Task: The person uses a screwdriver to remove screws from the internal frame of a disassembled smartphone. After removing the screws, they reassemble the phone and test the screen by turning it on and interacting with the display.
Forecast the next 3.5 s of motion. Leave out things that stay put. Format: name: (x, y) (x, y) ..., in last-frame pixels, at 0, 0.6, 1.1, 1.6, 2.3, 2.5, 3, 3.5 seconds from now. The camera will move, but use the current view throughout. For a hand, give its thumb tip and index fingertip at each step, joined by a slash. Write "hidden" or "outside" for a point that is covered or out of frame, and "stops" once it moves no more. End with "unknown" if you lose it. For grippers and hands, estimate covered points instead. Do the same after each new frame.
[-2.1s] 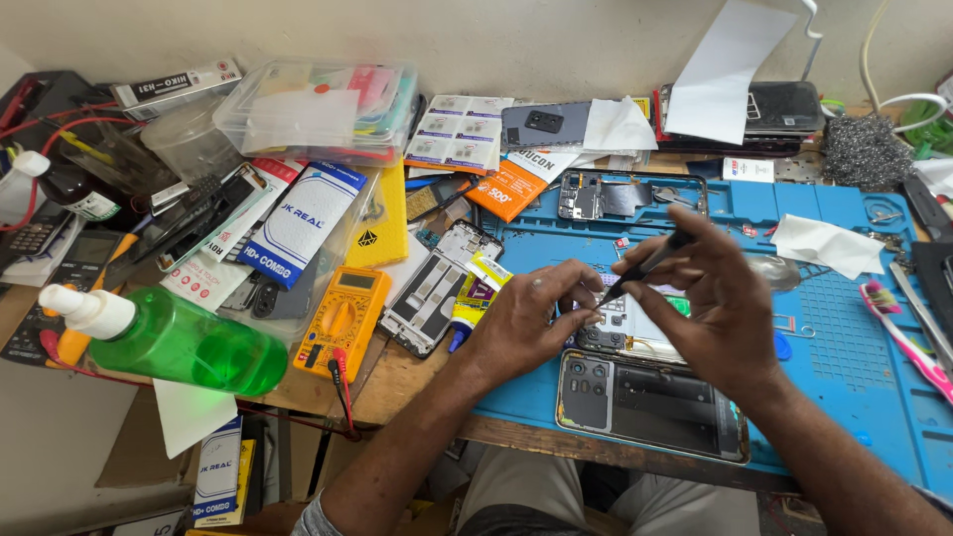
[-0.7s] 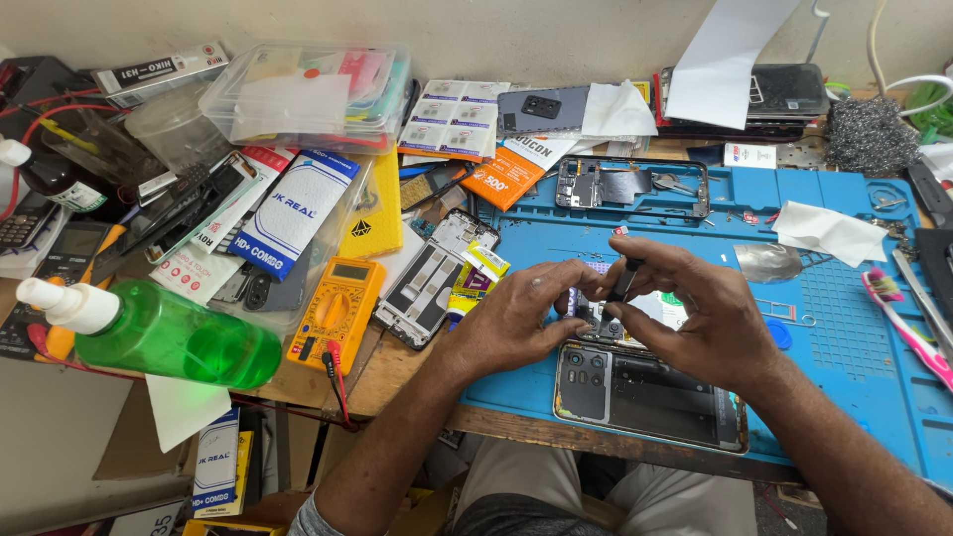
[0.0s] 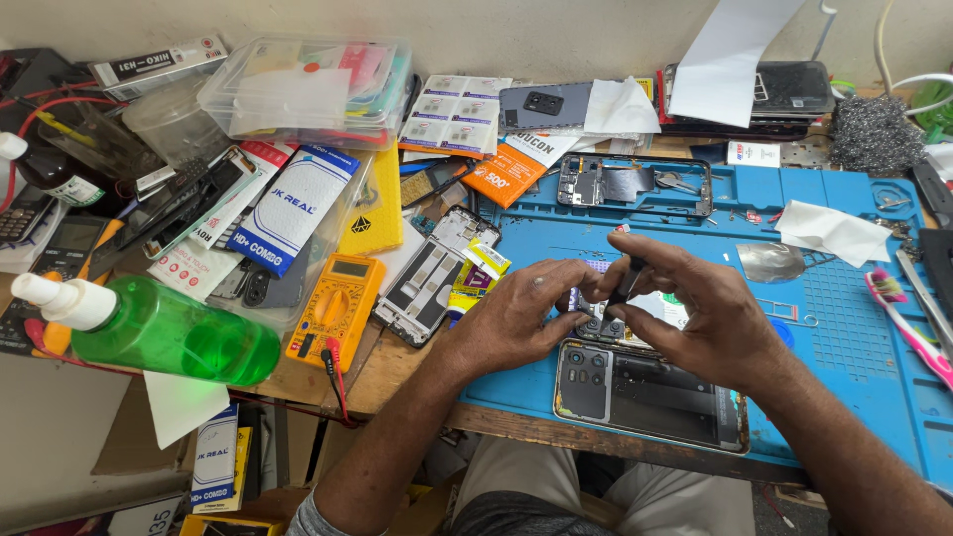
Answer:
black precision screwdriver: (621, 287) (685, 260) (719, 210) (650, 238) (745, 200) (791, 249) (810, 308) (810, 308)
left hand: (582, 322)/(595, 271) (602, 353)/(597, 341) (581, 332)/(587, 235) (574, 345)/(579, 234) (570, 337)/(578, 235) (574, 340)/(581, 239) (578, 348)/(583, 250) (581, 348)/(583, 251)
right hand: (618, 320)/(612, 231) (665, 294)/(714, 177) (704, 226)/(769, 142) (640, 258)/(670, 188) (735, 212)/(759, 146) (782, 264)/(786, 208) (652, 330)/(642, 264) (660, 326)/(639, 297)

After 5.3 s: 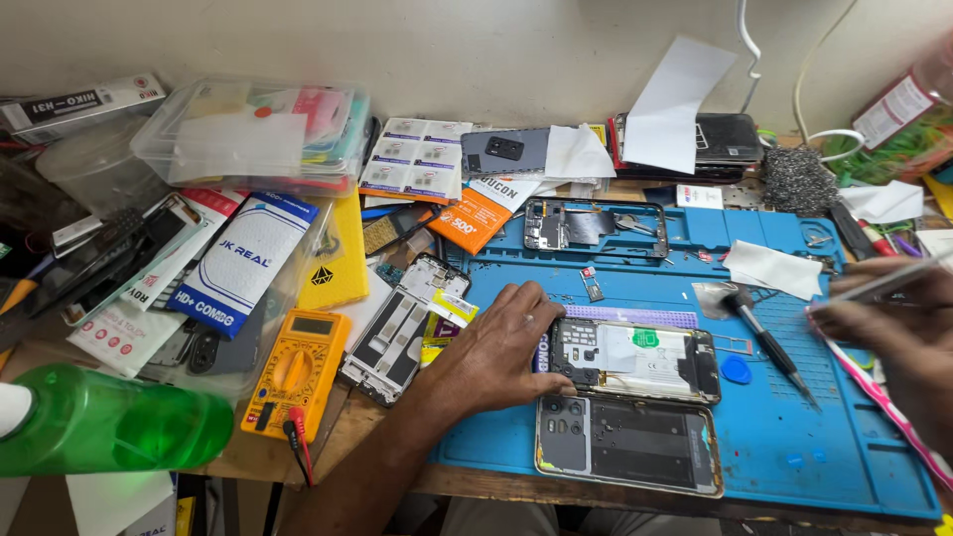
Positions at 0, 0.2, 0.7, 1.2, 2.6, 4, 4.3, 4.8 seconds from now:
metal tweezers: (879, 283) (675, 299) (633, 268) (615, 262) (798, 300) (784, 418) stops
black inner motherboard cover: (579, 350) (579, 350) (579, 350) (579, 350) (597, 336) (567, 441) stops
left hand: (566, 394)/(558, 313) (564, 394)/(554, 315) (561, 394)/(551, 315) (562, 397)/(553, 314) (576, 336)/(572, 325) (542, 465)/(540, 416) (536, 460)/(533, 404) (533, 458)/(528, 398)
right hand: (861, 316)/(872, 287) (667, 304)/(674, 278) (620, 297)/(624, 272) (603, 278)/(606, 257) (778, 313)/(790, 274) (607, 391)/(582, 342) (594, 385)/(573, 343) (601, 394)/(565, 351)

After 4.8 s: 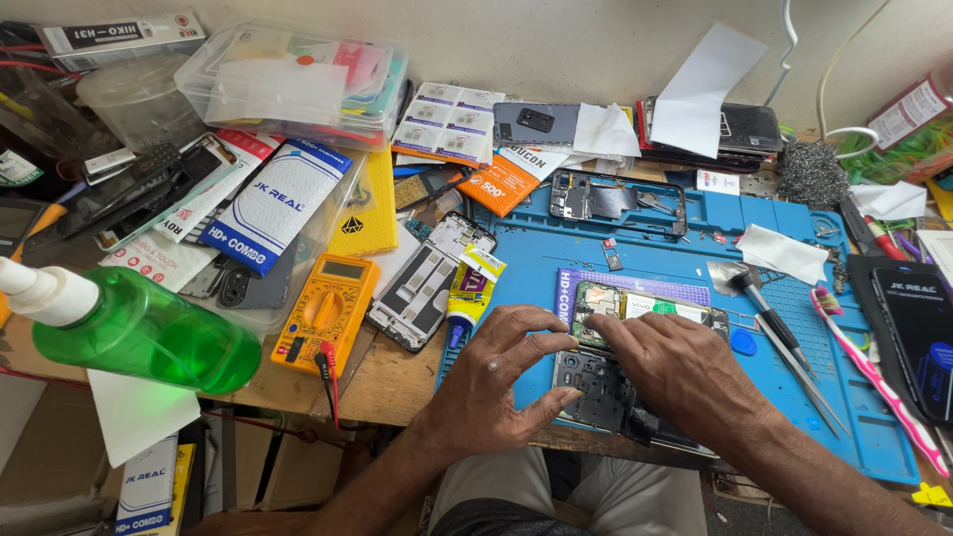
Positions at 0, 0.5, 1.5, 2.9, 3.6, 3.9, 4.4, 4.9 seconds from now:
opened smartphone with screen and battery: (646, 314) (646, 326) (646, 326) (646, 326) (663, 286) (646, 284) (638, 290) (637, 291)
phone back cover with camera cutouts: (637, 402) (633, 402) (635, 412) (662, 215) stops
black inner motherboard cover: (594, 390) (594, 390) (613, 411) (627, 196) hidden hidden hidden hidden
left hand: (572, 398)/(572, 342) (572, 434)/(577, 346) (571, 444)/(584, 357) (564, 380)/(544, 297) (674, 254)/(672, 220) (673, 242)/(673, 221) (670, 250)/(669, 229) (672, 251)/(669, 227)
right hand: (628, 352)/(597, 310) (697, 396)/(701, 342) (699, 477)/(711, 391) (678, 377)/(667, 301) (737, 314)/(674, 296) (730, 301)/(703, 293) (706, 304)/(687, 297) (704, 307)/(686, 299)

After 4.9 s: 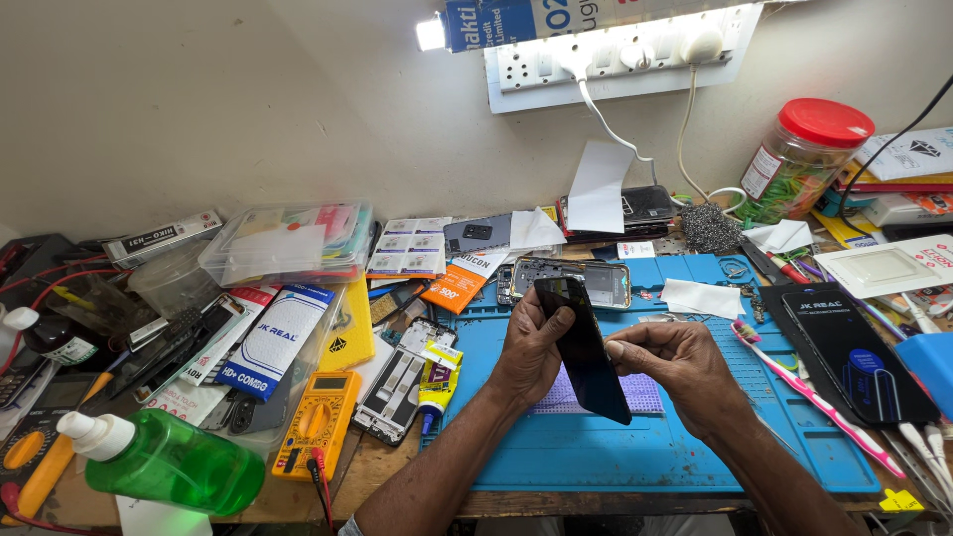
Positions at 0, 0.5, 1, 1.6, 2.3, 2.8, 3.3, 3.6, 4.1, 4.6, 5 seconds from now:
opened smartphone with screen and battery: (582, 350) (582, 350) (581, 335) (567, 323) (566, 321) (572, 330) (579, 337) (577, 339) (571, 320) stops
left hand: (567, 311)/(567, 292) (570, 313)/(570, 295) (535, 288)/(555, 280) (513, 290)/(592, 291) (516, 291)/(593, 292) (522, 296)/(596, 305) (535, 299)/(599, 300) (528, 297)/(604, 305) (520, 285)/(599, 294) (514, 282)/(587, 284) (513, 284)/(585, 284)
right hand: (616, 353)/(604, 349) (620, 355)/(607, 349) (620, 367)/(605, 351) (617, 395)/(615, 351) (604, 453)/(581, 377) (592, 387)/(573, 330) (577, 392)/(569, 325) (595, 417)/(580, 359) (600, 387)/(590, 334) (565, 462)/(549, 391) (570, 460)/(557, 388)

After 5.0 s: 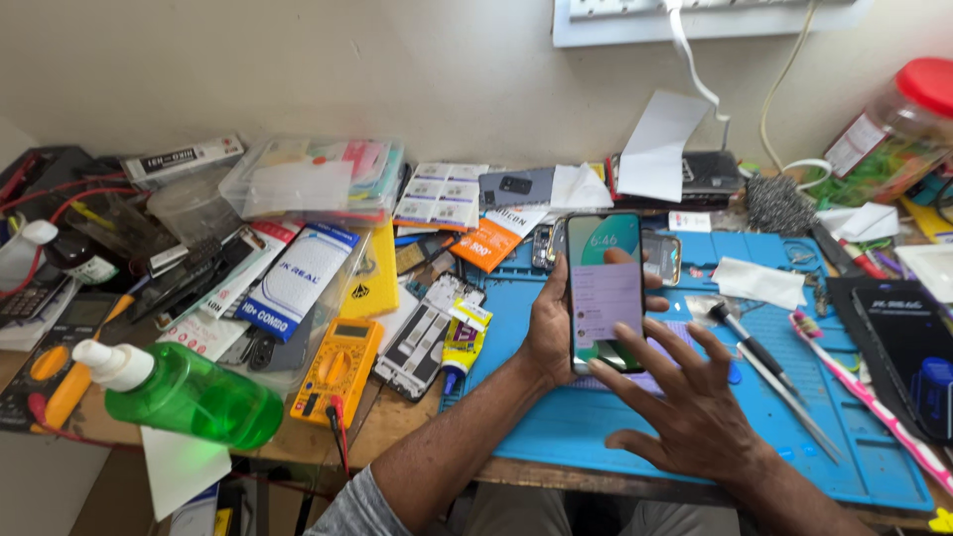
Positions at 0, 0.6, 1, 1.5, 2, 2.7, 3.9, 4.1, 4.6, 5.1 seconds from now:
opened smartphone with screen and battery: (606, 293) (602, 297) (612, 301) (601, 306) (606, 310) (654, 339) (661, 353) stops
left hand: (556, 251)/(636, 259) (550, 254)/(631, 255) (542, 252)/(628, 269) (534, 250)/(634, 260) (539, 255)/(638, 265) (629, 329)/(629, 299) (630, 343)/(629, 329) stops
right hand: (602, 443)/(596, 367) (647, 344)/(644, 307) (633, 351)/(624, 329) (642, 378)/(630, 345) (621, 383)/(627, 335) (712, 385)/(698, 335) (658, 339)/(669, 338) (659, 340)/(670, 341) (659, 340)/(674, 342) (662, 342)/(677, 344)

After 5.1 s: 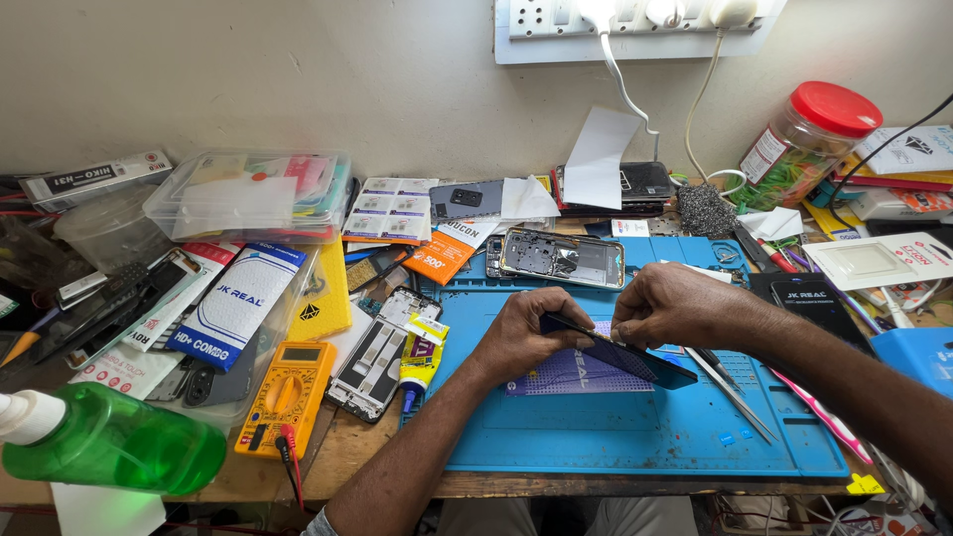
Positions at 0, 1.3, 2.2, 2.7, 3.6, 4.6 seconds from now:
opened smartphone with screen and battery: (619, 351) (561, 301) (569, 317) (570, 315) (583, 310) (575, 332)
left hand: (589, 346)/(586, 333) (561, 286)/(555, 264) (569, 298)/(565, 267) (570, 296)/(567, 262) (537, 273)/(537, 259) (529, 285)/(598, 298)
right hand: (615, 339)/(629, 340) (590, 338)/(591, 312) (590, 316)/(583, 312) (591, 316)/(584, 313) (616, 319)/(599, 306) (596, 299)/(593, 261)

